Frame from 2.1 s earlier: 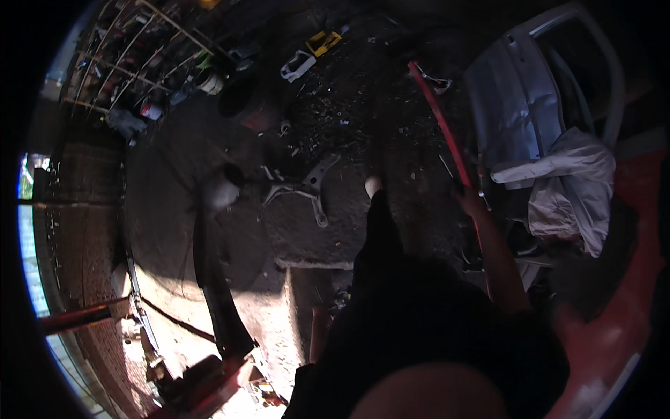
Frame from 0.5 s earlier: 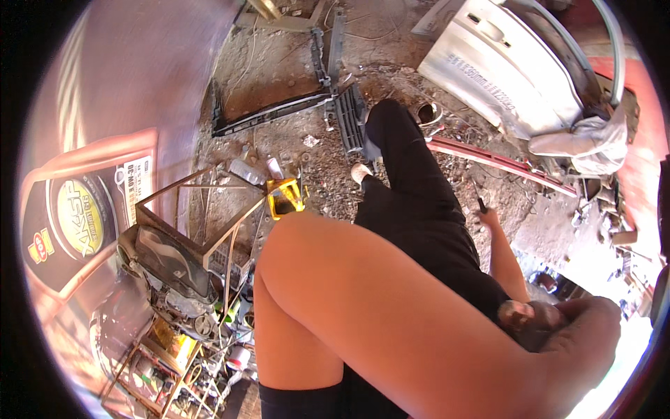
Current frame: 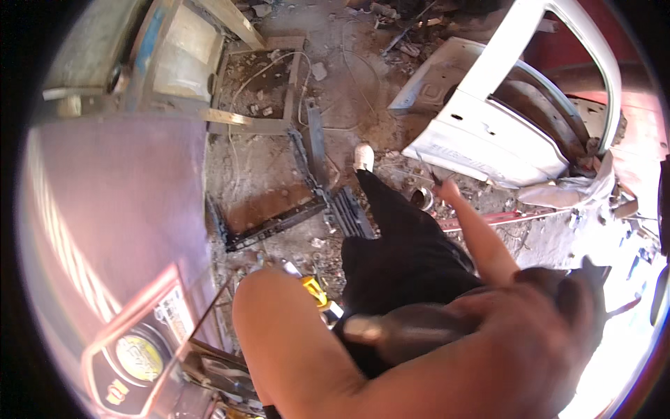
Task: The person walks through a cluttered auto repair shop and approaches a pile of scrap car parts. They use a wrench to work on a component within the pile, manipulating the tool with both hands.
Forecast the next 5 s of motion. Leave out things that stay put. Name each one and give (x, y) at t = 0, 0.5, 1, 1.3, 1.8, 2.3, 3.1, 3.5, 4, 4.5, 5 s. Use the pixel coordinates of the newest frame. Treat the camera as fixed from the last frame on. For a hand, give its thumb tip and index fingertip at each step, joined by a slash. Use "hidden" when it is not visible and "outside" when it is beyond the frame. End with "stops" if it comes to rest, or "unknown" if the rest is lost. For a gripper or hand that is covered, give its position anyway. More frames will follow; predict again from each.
black-handled wrench: (431, 173) (359, 20) (433, 19) outside outside outside hidden hidden hidden hidden hidden
left hand: (416, 316)/(422, 297) outside outside outside outside unknown
right hand: (433, 188)/(439, 190) (367, 28)/(374, 32) (430, 21)/(438, 27) outside outside outside unknown

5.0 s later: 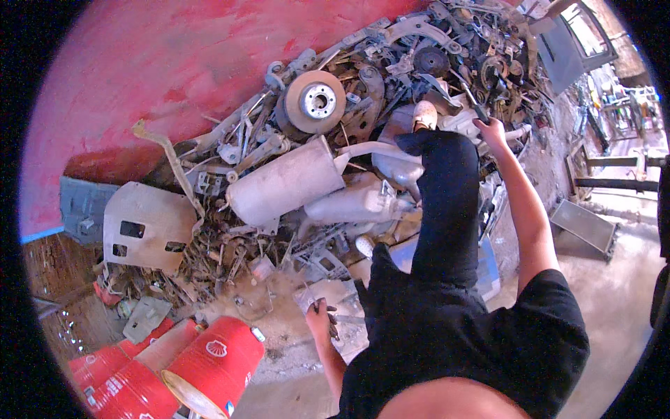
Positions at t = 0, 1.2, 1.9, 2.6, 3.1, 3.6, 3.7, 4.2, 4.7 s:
black-handled wrench: (476, 107) (422, 54) (422, 56) (417, 64) (420, 66) (421, 66) (421, 66) (422, 66) (417, 64)
long screwdriver: (315, 302) (359, 149) (358, 150) (358, 151) (357, 150) (357, 153) (357, 152) (355, 152) (391, 83)
left hand: (322, 301)/(325, 302) (356, 156)/(347, 152) (354, 156)/(347, 153) (356, 157)/(347, 154) (356, 155)/(347, 153) (355, 159)/(347, 156) (354, 158)/(346, 155) (353, 157)/(346, 155) (400, 83)/(396, 94)
right hand: (472, 121)/(478, 126) (422, 58)/(424, 54) (420, 62)/(422, 58) (420, 64)/(420, 62) (420, 66)/(424, 64) (425, 67)/(422, 63) (425, 66)/(421, 63) (426, 65)/(422, 63) (420, 65)/(418, 60)

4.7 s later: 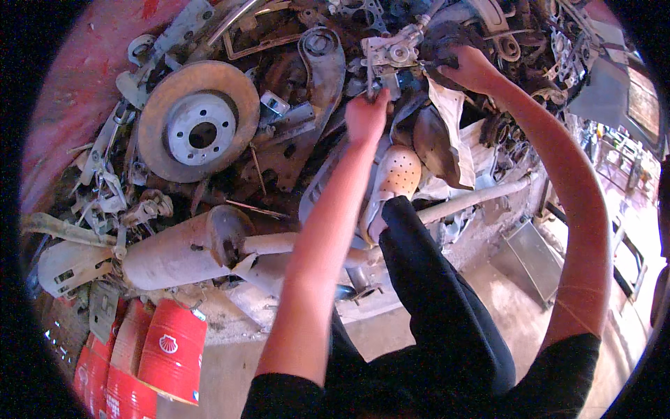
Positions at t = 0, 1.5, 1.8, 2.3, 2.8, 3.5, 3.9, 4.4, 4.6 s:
black-handled wrench: (440, 63) (451, 86) (448, 76) (441, 63) (442, 65) (443, 71) (439, 66) (416, 60) (410, 60)
long screwdriver: (370, 84) (382, 72) stops
silver metal gear mechanism: (394, 54) (400, 59) (403, 56) (408, 55) (406, 56) (405, 55) stops
left hand: (388, 93)/(372, 105) (401, 82)/(390, 93) stops
right hand: (447, 70)/(445, 55) (462, 95)/(450, 85) (476, 82)/(462, 76) (455, 72)/(455, 55) (461, 69)/(445, 55) (449, 71)/(464, 56) (450, 67)/(453, 50) (423, 66)/(428, 53) (415, 67)/(422, 54)

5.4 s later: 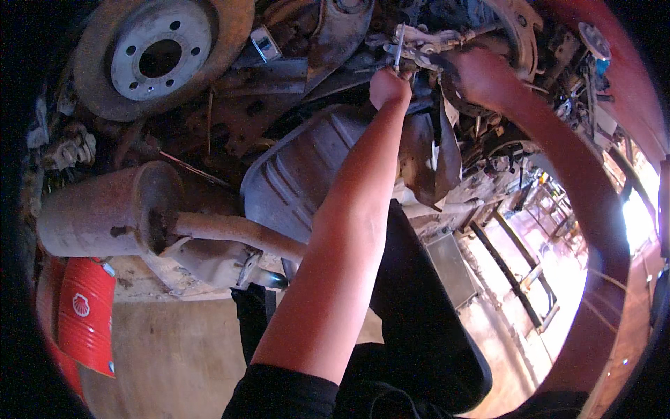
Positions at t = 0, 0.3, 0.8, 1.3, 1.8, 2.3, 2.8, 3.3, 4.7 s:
black-handled wrench: (440, 62) (440, 45) (433, 45) (436, 51) (434, 56) (436, 50) (441, 21) (456, 23) (453, 32)
long screwdriver: (398, 57) (400, 56) (403, 54) (400, 54) (396, 55) (398, 53) (290, 172) (262, 198) (258, 181)
left hand: (411, 75)/(396, 77) (412, 77)/(397, 79) (416, 74)/(399, 76) (415, 74)/(398, 76) (411, 74)/(395, 75) (410, 73)/(394, 74) (281, 187)/(272, 187) (241, 203)/(236, 205) (241, 188)/(233, 179)
right hand: (456, 70)/(453, 60) (449, 53)/(452, 48) (440, 60)/(452, 43) (439, 54)/(442, 27) (437, 52)/(438, 20) (435, 56)/(451, 41) (437, 27)/(466, 22) (445, 21)/(472, 22) (436, 32)/(459, 39)

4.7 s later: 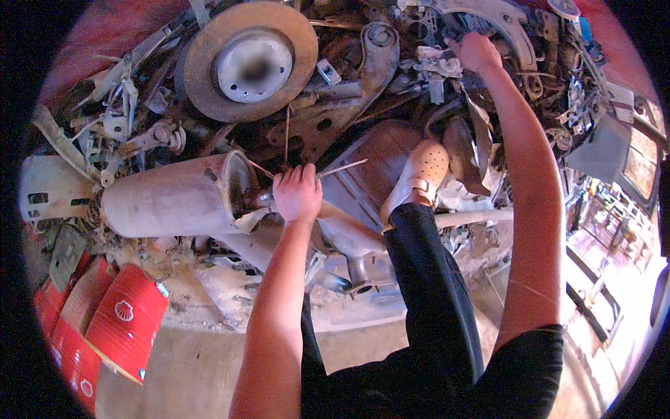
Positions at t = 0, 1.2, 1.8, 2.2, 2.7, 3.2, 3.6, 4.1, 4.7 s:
black-handled wrench: (455, 42) (457, 36) (457, 42) (457, 41) (450, 43) (448, 43) (449, 39) (427, 97) (270, 163)
long screwdriver: (329, 173) (329, 170) (331, 171) (330, 170) (330, 172) (327, 173) (325, 178) (322, 184) (256, 164)
left hand: (314, 179)/(308, 170) (317, 177)/(311, 167) (316, 177)/(310, 169) (316, 177)/(310, 169) (315, 178)/(310, 170) (313, 180)/(308, 169) (310, 185)/(305, 173) (312, 185)/(308, 167) (288, 155)/(289, 159)
right hand: (444, 45)/(462, 47) (454, 44)/(461, 20) (451, 47)/(468, 40) (452, 46)/(468, 45) (448, 45)/(456, 37) (457, 55)/(459, 44) (461, 50)/(454, 44) (439, 118)/(448, 104) (431, 63)/(441, 64)

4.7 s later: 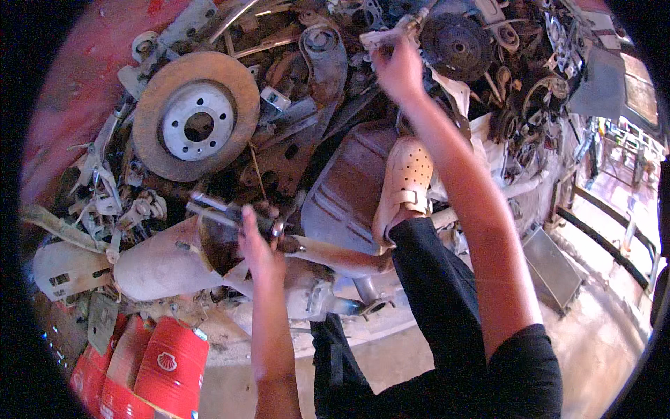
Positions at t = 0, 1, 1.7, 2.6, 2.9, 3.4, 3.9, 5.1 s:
black-handled wrench: (239, 215) (311, 222) (310, 210) stops
long screwdriver: (225, 220) (311, 228) (317, 222) stops
silver metal gear mechanism: (392, 40) (405, 46) stops
left hand: (251, 204)/(259, 204) (303, 232)/(297, 208) (309, 220)/(297, 206) stops
right hand: (383, 52)/(397, 48) (425, 54)/(430, 46) (428, 53)/(436, 46) (427, 53)/(436, 47) (428, 58)/(432, 45) (428, 58)/(430, 46) (428, 51)/(443, 49) (430, 54)/(429, 45)

